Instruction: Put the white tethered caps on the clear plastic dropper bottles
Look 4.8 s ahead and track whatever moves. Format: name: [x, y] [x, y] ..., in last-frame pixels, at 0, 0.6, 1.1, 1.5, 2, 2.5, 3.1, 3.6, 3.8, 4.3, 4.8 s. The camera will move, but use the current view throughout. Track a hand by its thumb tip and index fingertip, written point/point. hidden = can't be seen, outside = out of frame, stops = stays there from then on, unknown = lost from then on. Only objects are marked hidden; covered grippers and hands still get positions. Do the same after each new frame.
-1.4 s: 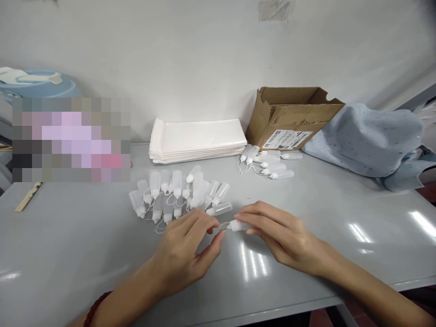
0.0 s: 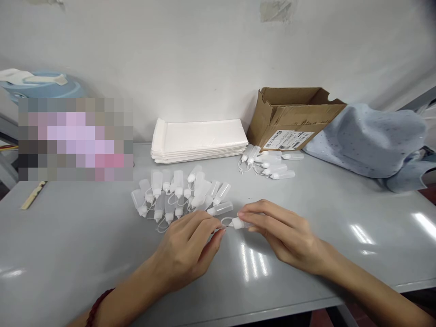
clear dropper bottle with white cap: [241, 223] [201, 194] [199, 187] stops
clear dropper bottle with white cap: [253, 154] [253, 154] [254, 156] [254, 157] [249, 191] [243, 212] [241, 217] [240, 218] stops
left hand: [216, 230]/[223, 232] [192, 204]/[191, 211] [181, 194]/[168, 214] [180, 192]/[165, 216] [195, 207]/[190, 218] [208, 217]/[209, 212] [212, 221]/[215, 221] [214, 223]/[217, 220] [213, 222]/[217, 220] [213, 222]/[219, 219] [214, 221]/[220, 219]
right hand: [258, 225]/[239, 219] [257, 190]/[250, 176] [263, 165]/[247, 156] [257, 162]/[247, 159] [255, 193]/[243, 190] [247, 215]/[237, 212] [241, 220]/[233, 214] [239, 221]/[231, 216] [239, 223]/[231, 216] [241, 221]/[233, 216] [241, 225]/[231, 219]

